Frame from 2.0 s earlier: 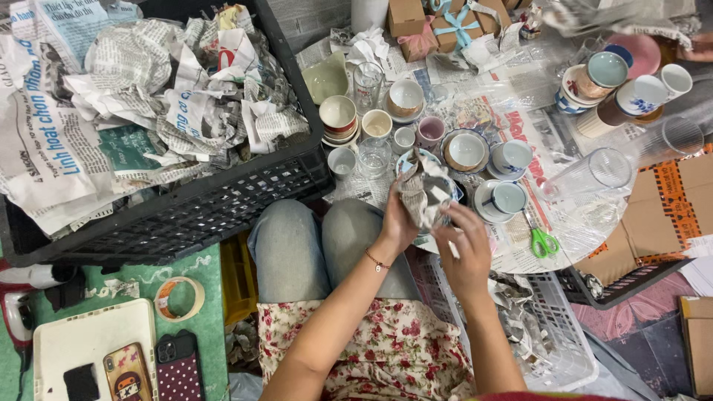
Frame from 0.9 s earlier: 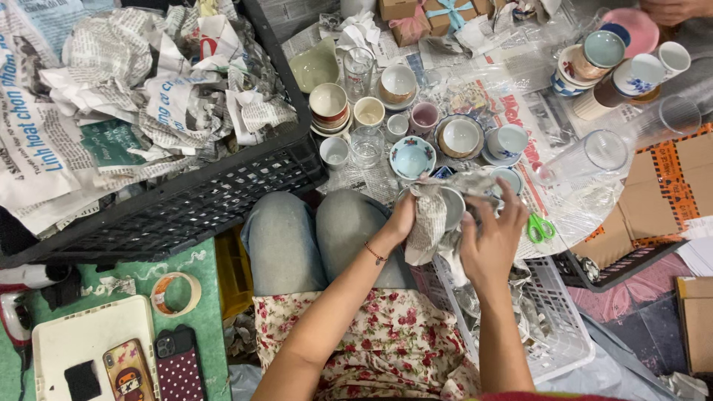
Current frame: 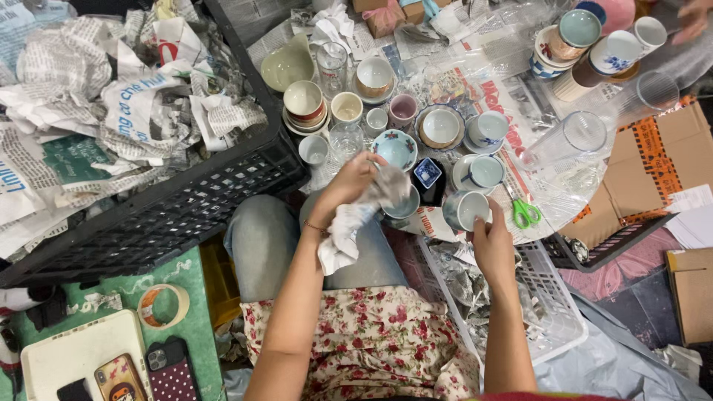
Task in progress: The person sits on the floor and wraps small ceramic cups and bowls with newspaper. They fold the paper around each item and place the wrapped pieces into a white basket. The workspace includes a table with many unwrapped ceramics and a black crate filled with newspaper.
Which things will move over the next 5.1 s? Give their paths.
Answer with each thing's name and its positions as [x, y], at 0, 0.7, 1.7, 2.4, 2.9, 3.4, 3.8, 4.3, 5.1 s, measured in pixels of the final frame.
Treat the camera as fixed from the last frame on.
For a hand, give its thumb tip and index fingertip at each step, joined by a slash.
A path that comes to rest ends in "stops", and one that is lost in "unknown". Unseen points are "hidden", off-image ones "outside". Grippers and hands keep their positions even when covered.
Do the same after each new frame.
small newspaper sheet with blue lettering: [359, 217] [410, 277] [404, 269] [523, 291] [534, 300] hidden hidden hidden [513, 298]
left hand: [382, 178]/[382, 169] [428, 227]/[429, 213] [414, 213]/[415, 217] [513, 288]/[521, 257] [491, 289]/[511, 263] [518, 276]/[539, 268] [489, 259]/[498, 247] [400, 196]/[393, 193] [357, 175]/[356, 167]
right hand: [479, 217]/[486, 201] [479, 219]/[484, 204] [443, 216]/[456, 201] [550, 300]/[551, 290] [497, 296]/[504, 276] [514, 284]/[519, 269] [490, 271]/[488, 257] [462, 206]/[466, 208] [367, 196]/[365, 191]

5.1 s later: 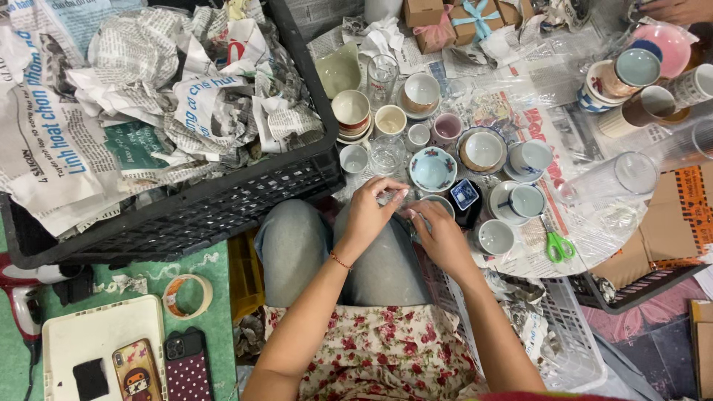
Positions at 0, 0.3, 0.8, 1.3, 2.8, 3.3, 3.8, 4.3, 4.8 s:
small newspaper sheet with blue lettering: [530, 329] [530, 329] [530, 329] [530, 329] [550, 343] [561, 363] [544, 350] [522, 329] [519, 316]
left hand: [403, 194]/[402, 186] [395, 185]/[395, 179] [492, 282]/[507, 278] [528, 304]/[520, 298] [503, 310]/[503, 309] [559, 381]/[576, 323] [523, 326]/[537, 284] [495, 307]/[511, 284] [505, 299]/[507, 250]
right hand: [411, 217]/[408, 211] [414, 222]/[416, 216] [555, 308]/[534, 307] [500, 301]/[499, 298] [528, 331]/[525, 318] [605, 347]/[617, 329] [539, 340]/[630, 296] [523, 335]/[620, 298] [535, 317]/[545, 300]

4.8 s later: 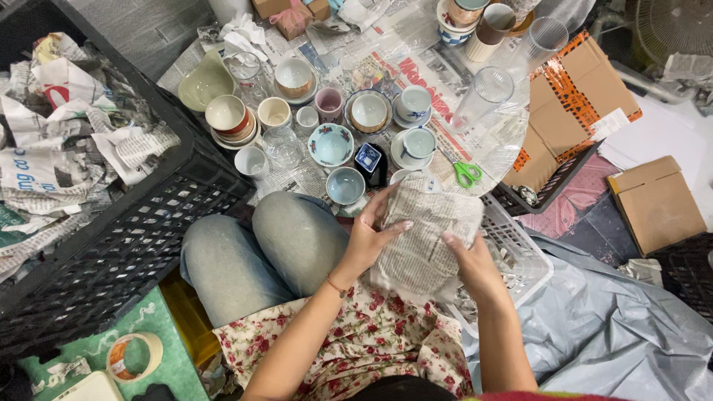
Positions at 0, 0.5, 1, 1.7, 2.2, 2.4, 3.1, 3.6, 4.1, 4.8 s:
small newspaper sheet with blue lettering: [427, 236] [437, 231] [428, 250] [432, 250] [437, 262] [452, 258] [515, 267] [510, 262] hidden hidden
newspaper sheet with long blue headline: hidden hidden hidden hidden hidden hidden [487, 259] [487, 259] [489, 253] [494, 242]
left hand: [409, 226]/[397, 183] [401, 246]/[415, 236] [386, 208]/[404, 221] [415, 227]/[417, 214] [417, 247]/[436, 222] [428, 256]/[450, 215] [459, 253]/[485, 230] [438, 253]/[463, 231] [437, 255]/[457, 233] [461, 233]/[454, 213]
right hand: [445, 232]/[451, 214] [460, 224]/[466, 211] [468, 274]/[447, 268] [435, 244]/[443, 222] [450, 250]/[453, 226] [467, 253]/[464, 239] [517, 273]/[529, 272] [509, 268]/[522, 259] [474, 268]/[481, 257] [518, 267]/[519, 255]

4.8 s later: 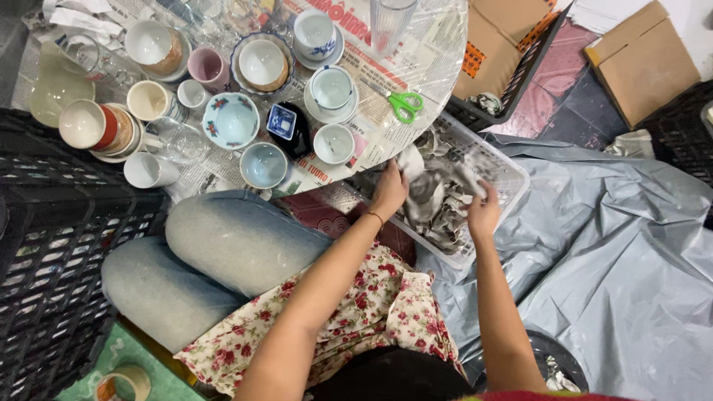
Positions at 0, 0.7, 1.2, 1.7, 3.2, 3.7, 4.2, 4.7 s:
newspaper sheet with long blue headline: [432, 184] [447, 204] [448, 212] [391, 211] [343, 245] [334, 229] [316, 224] [303, 262]
left hand: [406, 176]/[395, 155] [422, 197]/[419, 188] [437, 196]/[436, 174] [372, 212]/[370, 199] [377, 226]/[374, 225] [386, 230]/[371, 220] [375, 223]/[364, 210] [363, 222]/[353, 214]
right hand: [474, 193]/[474, 179] [475, 201]/[487, 192] [480, 195]/[479, 180] [446, 179]/[447, 155] [407, 220]/[408, 201] [388, 224]/[401, 225] [385, 215]/[391, 217] [379, 220]/[379, 217]

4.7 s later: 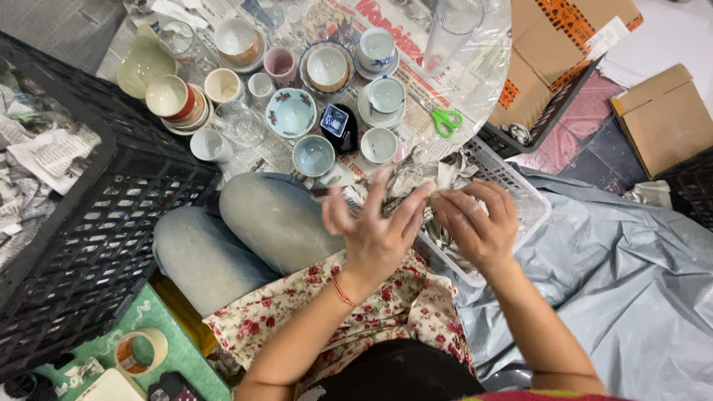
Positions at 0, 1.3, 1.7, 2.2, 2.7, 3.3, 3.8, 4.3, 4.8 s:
newspaper sheet with long blue headline: [418, 187] [430, 206] [438, 211] [422, 193] [407, 217] [427, 191] [419, 200] [418, 201] [417, 221]
left hand: [422, 201]/[416, 191] [414, 209]/[410, 202] [440, 271]/[430, 216] [339, 165]/[341, 158] [373, 166]/[383, 152] [387, 193]/[346, 151] [386, 203]/[385, 204] [371, 197]/[365, 184] [375, 196]/[384, 178]
right hand: [435, 203]/[439, 197] [469, 187]/[475, 183] [494, 178]/[498, 179] [517, 169]/[523, 171] [450, 215]/[455, 176] [444, 198]/[438, 179] [449, 191]/[448, 190] [473, 201]/[478, 192] [476, 211]/[481, 218]

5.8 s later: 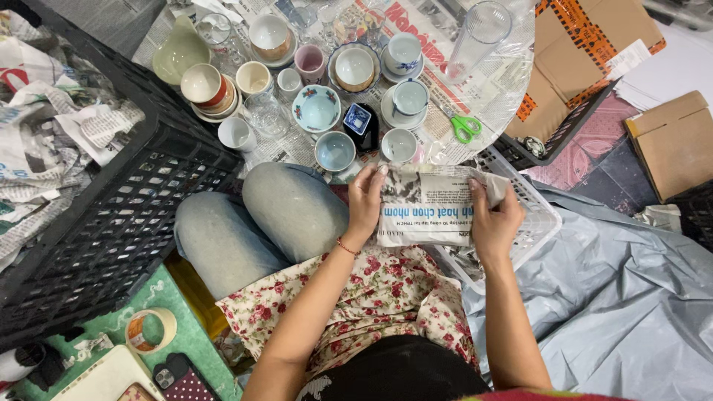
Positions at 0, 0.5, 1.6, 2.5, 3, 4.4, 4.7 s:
newspaper sheet with long blue headline: [432, 206] [431, 201] [448, 218] [430, 193] [449, 203] [476, 230] [499, 205]
left hand: [379, 173]/[380, 165] [376, 169]/[384, 169] [418, 206]/[411, 195] [414, 205]/[411, 201] [407, 193]/[405, 198] [436, 200]/[463, 199] [480, 184]/[491, 151]
right hand: [475, 186]/[483, 186] [479, 199]/[483, 199] [482, 184]/[502, 173] [429, 193]/[438, 189] [474, 183]/[516, 155] [510, 225]/[516, 239] [543, 226]/[533, 213]

